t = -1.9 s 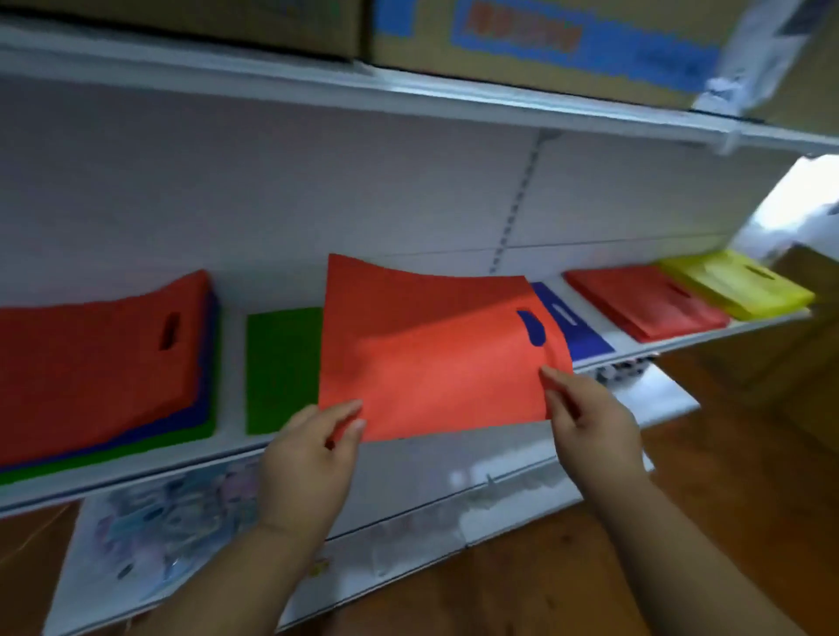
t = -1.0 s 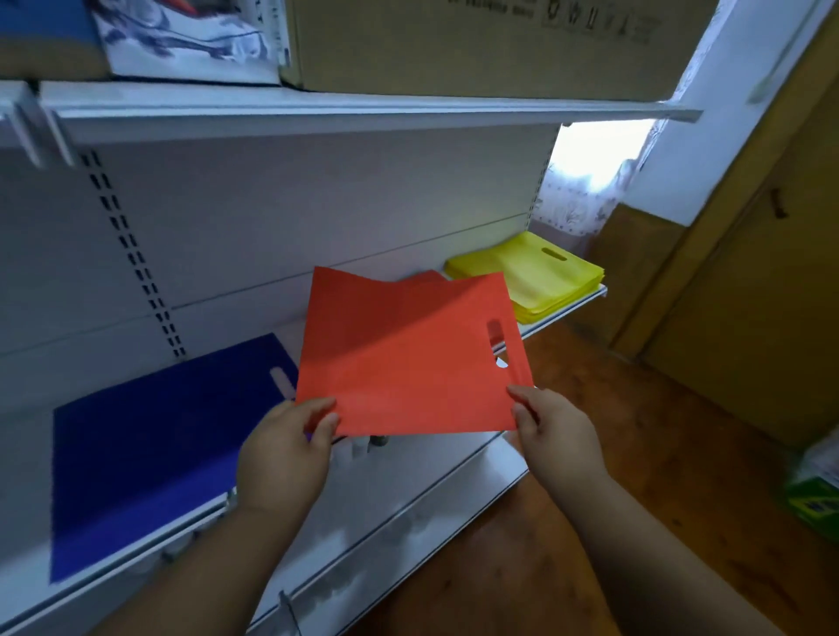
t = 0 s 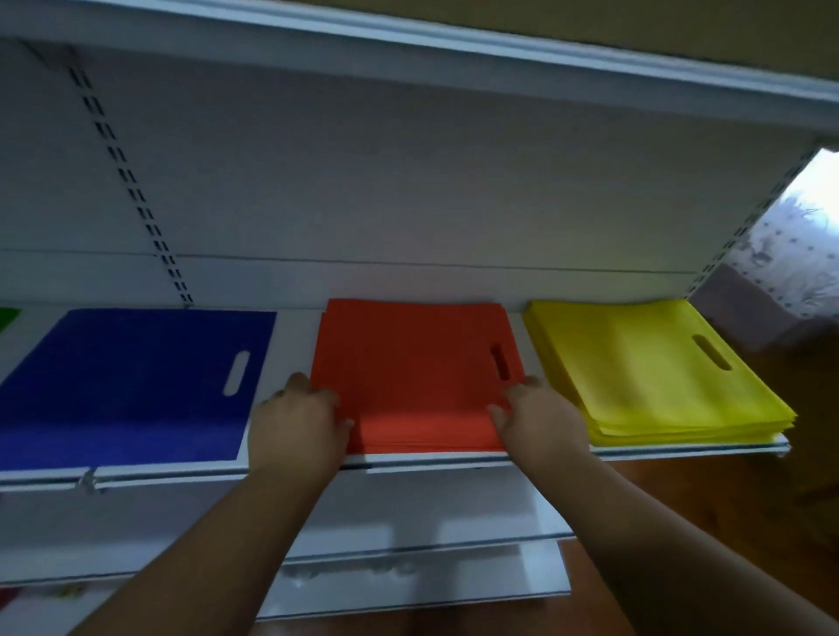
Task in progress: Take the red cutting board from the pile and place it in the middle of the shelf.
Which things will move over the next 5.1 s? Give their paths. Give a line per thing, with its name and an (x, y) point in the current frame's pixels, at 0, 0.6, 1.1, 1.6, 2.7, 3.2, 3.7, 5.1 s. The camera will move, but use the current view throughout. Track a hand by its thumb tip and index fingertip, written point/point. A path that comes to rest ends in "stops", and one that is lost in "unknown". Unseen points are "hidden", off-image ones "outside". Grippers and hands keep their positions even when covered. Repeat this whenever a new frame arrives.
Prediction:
flat red bag with handle slot: (417, 371) (413, 355) (413, 355) (413, 355) (413, 355) hidden hidden hidden
flat red bag with handle slot: outside outside outside outside outside (194, 462) (367, 337) (328, 369)
left hand: (344, 435)/(326, 428) outside outside outside outside outside/(16, 505) (240, 406)/(250, 394) outside
right hand: (491, 403)/(502, 403) outside outside outside outside outside/(252, 628) (464, 433)/(488, 413) outside

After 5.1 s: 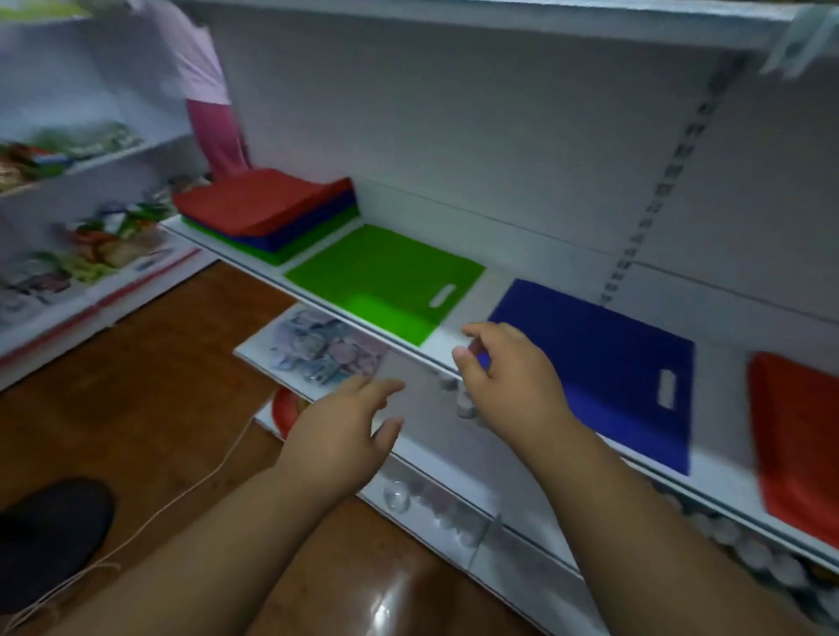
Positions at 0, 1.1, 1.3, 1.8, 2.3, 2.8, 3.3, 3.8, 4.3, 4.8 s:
flat red bag with handle slot: (260, 199) (138, 157) (131, 166) (167, 170) (465, 340) outside outside outside outside outside
left hand: (405, 413)/(407, 375) (177, 240)/(182, 223) (170, 232)/(176, 223) (210, 261)/(217, 251) (415, 374)/(437, 360) (640, 392)/(664, 378) (755, 474)/(777, 460) (771, 502)/(776, 480) (511, 430)/(513, 398) (259, 341)/(256, 310)
right hand: (458, 345)/(461, 323) (237, 224)/(255, 227) (251, 245)/(255, 228) (317, 307)/(328, 276) (633, 596)/(672, 553) outside outside outside (602, 382)/(591, 366) (323, 276)/(326, 261)

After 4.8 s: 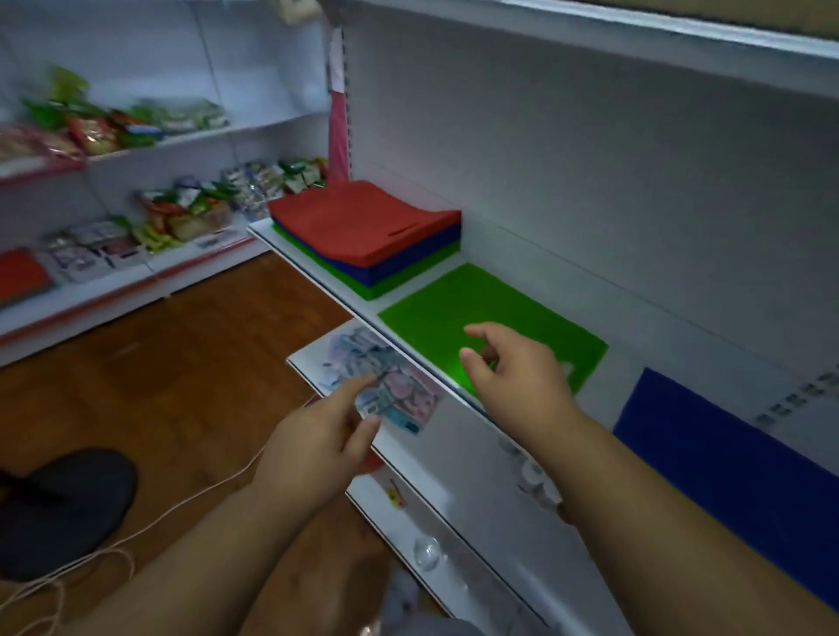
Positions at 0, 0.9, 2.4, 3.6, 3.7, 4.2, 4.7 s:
flat red bag with handle slot: (361, 220) (371, 254) outside outside stops
left hand: (378, 413)/(375, 370) (277, 244)/(281, 235) outside outside outside (365, 436)/(372, 399) (288, 293)/(289, 257)
right hand: (464, 348)/(464, 326) (376, 268)/(384, 258) outside outside outside (466, 385)/(474, 343) (335, 258)/(351, 212)

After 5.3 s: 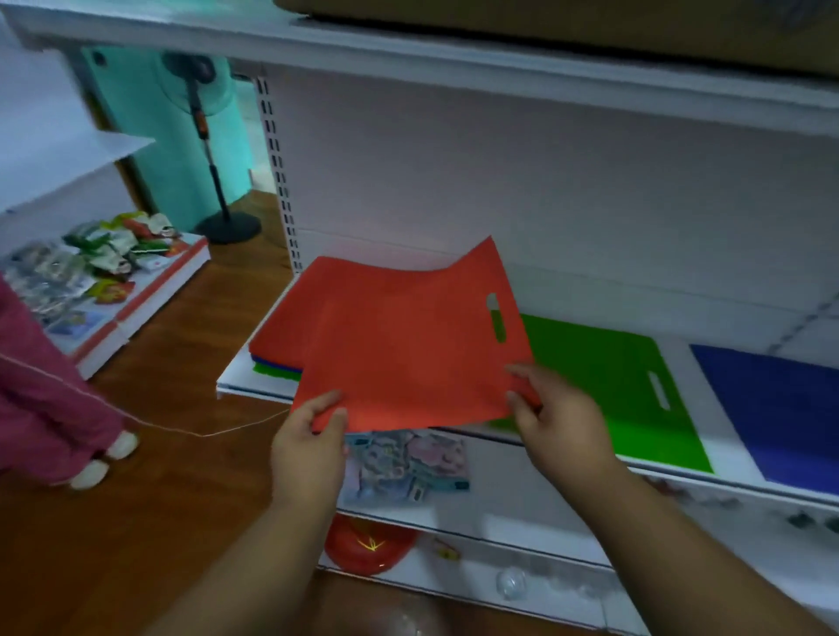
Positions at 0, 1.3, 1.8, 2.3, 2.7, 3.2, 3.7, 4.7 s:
flat red bag with handle slot: (413, 348) outside outside outside outside stops
flat red bag with handle slot: (291, 315) (291, 315) (291, 315) (291, 315) (291, 315) (291, 315) (291, 315) (525, 355)
left hand: (343, 408)/(342, 387) outside outside outside outside outside/(786, 599) (494, 502)/(464, 454) (446, 439)/(452, 422)
right hand: (508, 398)/(504, 374) outside outside outside outside outside (506, 387)/(486, 332) (674, 426)/(663, 396)

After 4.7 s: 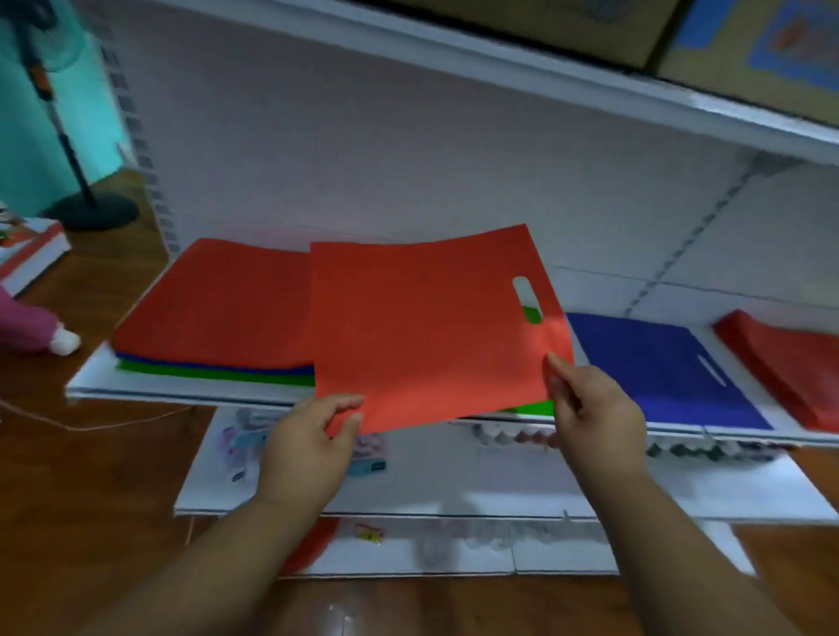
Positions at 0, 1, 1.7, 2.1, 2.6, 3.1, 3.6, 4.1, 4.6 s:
flat red bag with handle slot: (435, 330) outside (838, 385) outside stops
flat red bag with handle slot: (223, 306) (223, 306) (223, 306) (223, 306) (223, 306) (223, 306) (223, 306) (321, 326) (523, 333)
left hand: (355, 414)/(361, 397) (813, 436)/(815, 424) (825, 427)/(837, 423) (837, 439)/(838, 435) (804, 480)/(780, 433) (604, 556)/(568, 518) (367, 467)/(326, 437) (259, 390)/(243, 369) (435, 407)/(455, 387)
right hand: (555, 380)/(547, 355) outside outside outside outside/(820, 369) (649, 437)/(620, 390) (383, 365)/(360, 305) (398, 360)/(398, 350) (637, 410)/(640, 381)

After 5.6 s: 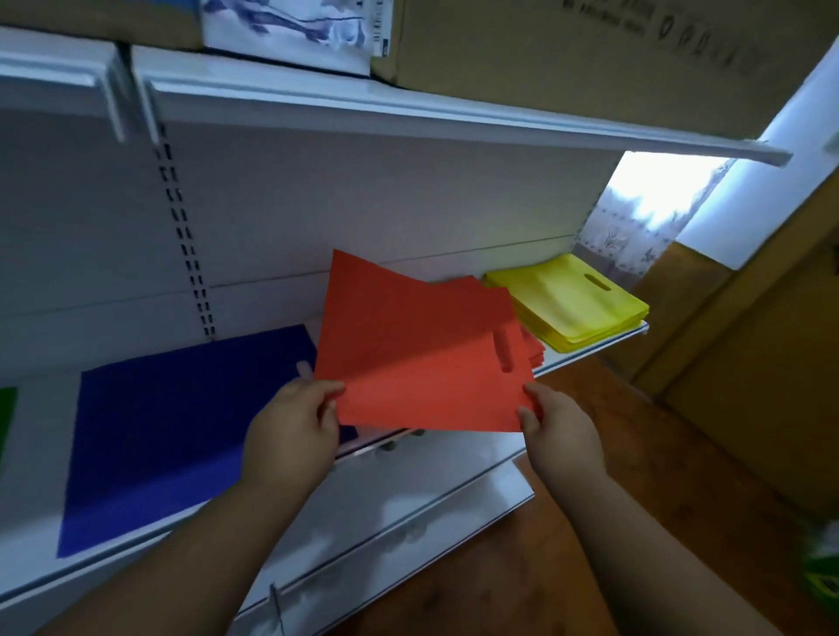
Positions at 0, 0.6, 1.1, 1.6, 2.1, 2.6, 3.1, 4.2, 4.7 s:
flat red bag with handle slot: (422, 354) (457, 318) (462, 331) stops
flat red bag with handle slot: outside outside outside outside outside outside outside (273, 370) (409, 313)
left hand: (326, 405)/(340, 382) (405, 373)/(406, 364) (414, 387)/(406, 378) outside unknown
right hand: (524, 407)/(528, 382) (524, 331)/(525, 327) (484, 337)/(478, 330) (133, 501)/(103, 450) outside outside outside (384, 460)/(387, 420) (509, 357)/(514, 337)

